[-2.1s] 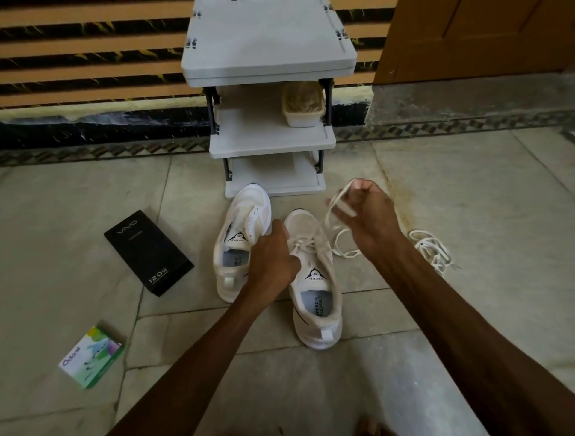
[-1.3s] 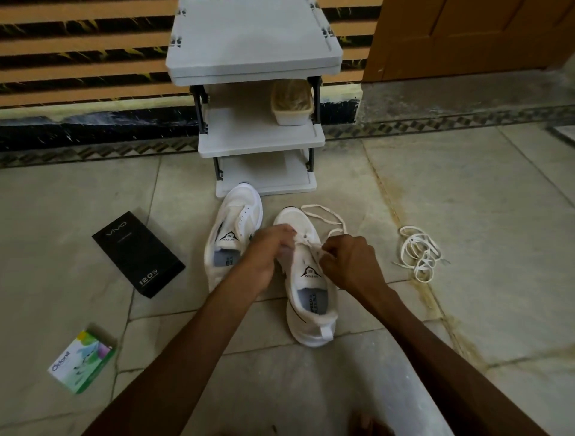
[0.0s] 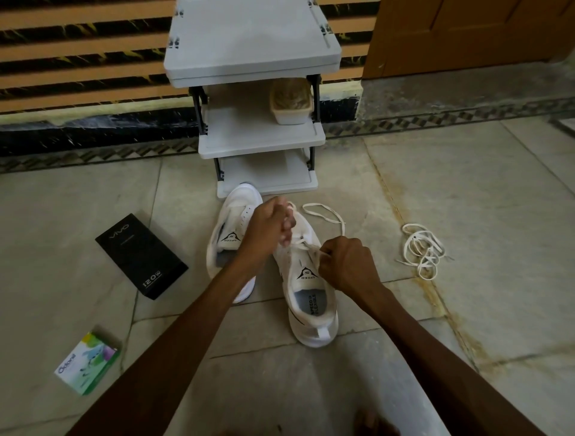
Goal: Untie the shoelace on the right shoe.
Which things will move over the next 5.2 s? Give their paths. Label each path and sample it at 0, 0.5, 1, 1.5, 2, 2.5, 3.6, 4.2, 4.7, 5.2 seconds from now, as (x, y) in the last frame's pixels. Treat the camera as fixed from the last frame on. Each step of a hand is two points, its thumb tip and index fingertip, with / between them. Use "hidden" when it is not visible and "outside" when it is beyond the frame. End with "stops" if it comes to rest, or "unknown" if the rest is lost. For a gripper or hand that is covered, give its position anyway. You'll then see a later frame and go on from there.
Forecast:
white shoelace: (312, 230) (306, 226) (313, 233) (316, 219) (301, 239) (307, 220) (317, 210) (307, 224) (323, 225) (314, 228)
left hand: (286, 201)/(294, 211) (281, 199)/(281, 199) (294, 229)/(291, 237) (298, 257)/(283, 237) (286, 258)/(283, 253) (290, 255)/(284, 251) (287, 259)/(282, 253) (289, 256)/(282, 248) (292, 258)/(285, 250) (297, 257)/(287, 242)
right hand: (323, 256)/(325, 259) (328, 257)/(333, 264) (327, 263)/(331, 263) (311, 263)/(301, 243) (300, 244)/(298, 232) (297, 243)/(299, 225) (335, 180)/(330, 175) (314, 216)/(313, 212) (353, 205)/(345, 206) (324, 212)/(318, 223)

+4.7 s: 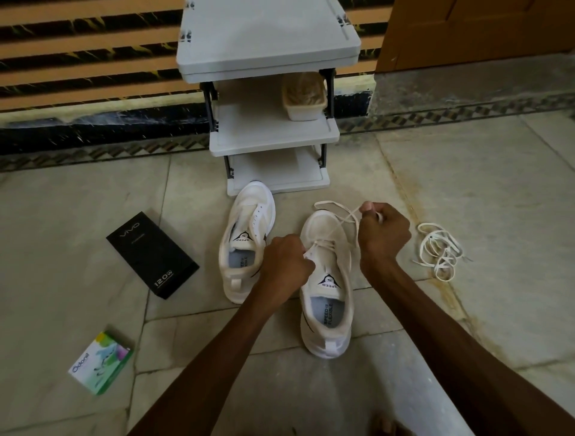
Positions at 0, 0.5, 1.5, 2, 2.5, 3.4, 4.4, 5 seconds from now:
white shoelace: (338, 225) (329, 227) (325, 229) (325, 228) (325, 228) (328, 237) (336, 247) (332, 247)
left hand: (307, 259)/(299, 250) (311, 258)/(301, 242) (304, 260)/(297, 256) (304, 263)/(297, 261) (303, 257)/(302, 263) (306, 264)/(312, 250) (324, 248)/(324, 245) (312, 232)/(319, 240)
right hand: (370, 205)/(361, 206) (339, 212)/(333, 222) (339, 209)/(331, 218) (308, 244)/(319, 255) (322, 247)/(320, 250) (342, 259)/(343, 263) (333, 255)/(340, 270) (334, 258)/(341, 269)

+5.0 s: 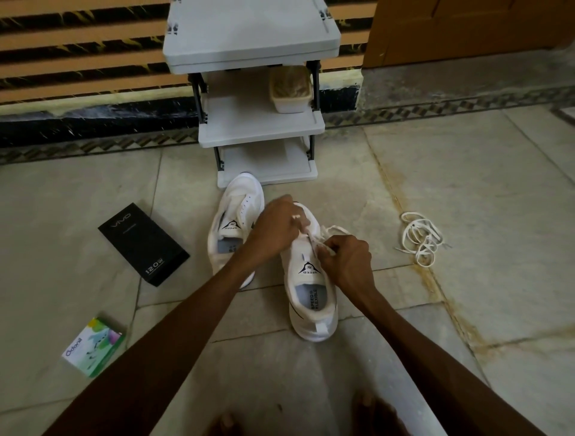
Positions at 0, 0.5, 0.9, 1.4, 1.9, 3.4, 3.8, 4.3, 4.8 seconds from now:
white shoelace: (316, 234) (317, 235) (296, 226) (297, 224) (313, 224) (309, 223) (295, 233) (296, 228) (315, 215)
left hand: (297, 220)/(305, 228) (307, 238)/(296, 234) (279, 168)/(285, 170) (304, 240)/(283, 240) (293, 240)/(281, 219) (288, 247)/(278, 251) (291, 246)/(282, 254) (294, 243)/(283, 251) (287, 249)/(276, 254)
right hand: (319, 245)/(326, 255) (318, 245)/(325, 257) (320, 245)/(325, 256) (306, 251)/(298, 233) (313, 235)/(319, 221) (320, 179)/(307, 175) (297, 235)/(294, 225) (302, 237)/(301, 223) (313, 174)/(305, 175)

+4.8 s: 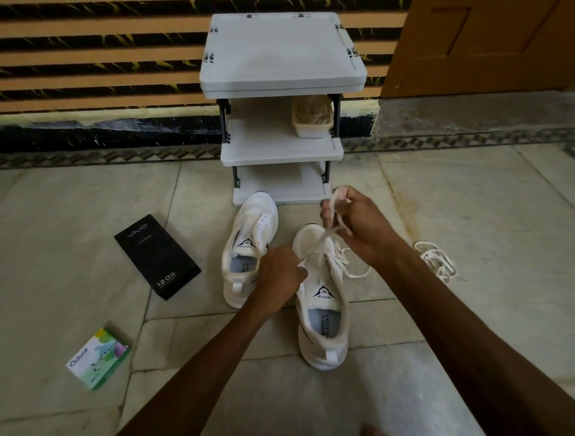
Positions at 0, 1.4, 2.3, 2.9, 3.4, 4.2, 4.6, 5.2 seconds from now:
white shoelace: (332, 241) (347, 266) (341, 274) (350, 263) (331, 250) (345, 265) (345, 261) (357, 266)
left hand: (301, 272)/(290, 276) (309, 275)/(323, 255) (312, 272)/(314, 259) (314, 271)/(315, 259) (314, 273)/(317, 261) (315, 270)/(317, 260) (315, 273)/(317, 260) (315, 277)/(318, 255)
right hand: (333, 200)/(325, 200) (360, 253)/(360, 259) (334, 257)/(337, 257) (342, 228)/(337, 233) (330, 254)/(330, 256) (338, 221)/(338, 232) (346, 226)/(343, 232) (367, 205)/(355, 216)

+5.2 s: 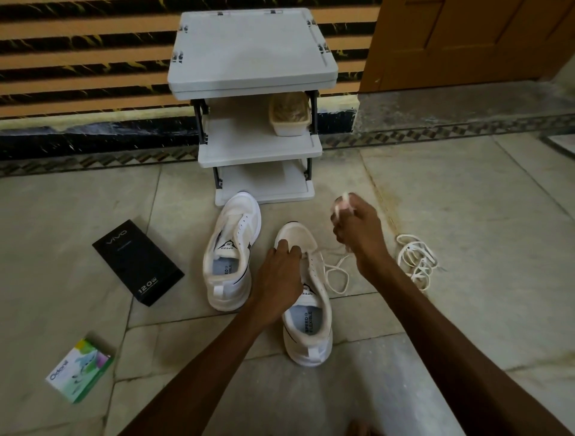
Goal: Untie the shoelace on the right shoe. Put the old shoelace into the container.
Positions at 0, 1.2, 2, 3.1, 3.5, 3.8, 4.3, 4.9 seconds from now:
white sneaker: (305, 292) (304, 293) (300, 292) (290, 247) (289, 244) (290, 252) stops
white shoelace: (337, 263) (339, 270) (401, 253) stops
small white plastic container: (290, 120) (290, 120) (290, 120) (290, 120) (290, 120) (290, 120) (284, 122) (330, 213)
translucent beige lid: (290, 108) (290, 108) (290, 108) (290, 108) (290, 108) (290, 108) (284, 112) (330, 211)
left hand: (298, 275)/(300, 253) (297, 271)/(300, 252) (315, 259)/(318, 249) (256, 254)/(240, 235) (254, 238)/(234, 219) (257, 158)/(257, 153) (279, 115)/(274, 110) (333, 197)/(330, 195)
right hand: (344, 201)/(333, 213) (343, 289)/(337, 249) (412, 263)/(411, 257) (272, 282)/(284, 224) (270, 249)/(286, 204) (301, 154)/(302, 158) (299, 117)/(303, 125) (339, 197)/(348, 188)

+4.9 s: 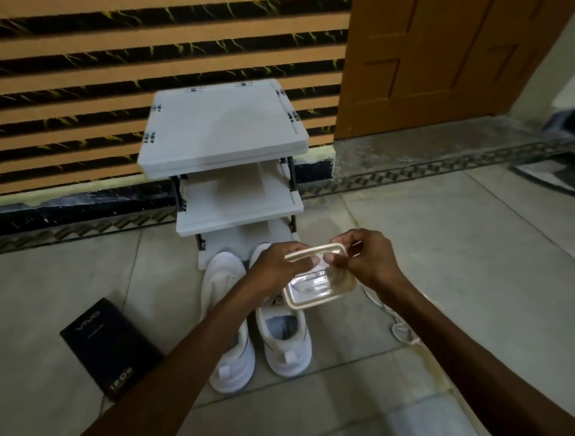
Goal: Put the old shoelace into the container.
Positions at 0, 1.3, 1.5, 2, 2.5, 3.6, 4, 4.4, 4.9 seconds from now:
white shoelace: (382, 306) (382, 306) (382, 306) (382, 306) (382, 306) (382, 306) (382, 306) (402, 313) (429, 313)
white shoelace: (402, 331) (402, 331) (402, 331) (402, 331) (402, 331) (402, 331) (402, 331) (405, 312) (435, 319)
small white plastic container: (318, 277) (308, 277) (308, 272) (284, 252) (300, 265) (318, 262) (325, 267) (344, 280) (330, 277)
translucent beige lid: (318, 274) (313, 275) (313, 271) (333, 295) (340, 335) stops
bundle of off-white shoelaces: hidden (311, 279) (310, 275) (285, 255) (300, 269) (368, 246) (367, 258) stops
left hand: (319, 261)/(316, 258) (313, 235)/(323, 254) (299, 236)/(318, 251) (267, 230)/(292, 236) (285, 240)/(309, 248) (302, 231)/(319, 242) (309, 238)/(327, 246) (332, 247)/(349, 256) (315, 245)/(335, 256)
right hand: (325, 259)/(333, 249) (332, 257)/(335, 248) (336, 254)/(338, 244) (362, 289)/(364, 281) (356, 332)/(353, 335) (371, 252)/(379, 253) (387, 257)/(394, 245) (402, 326)/(400, 311) (392, 294)/(386, 292)

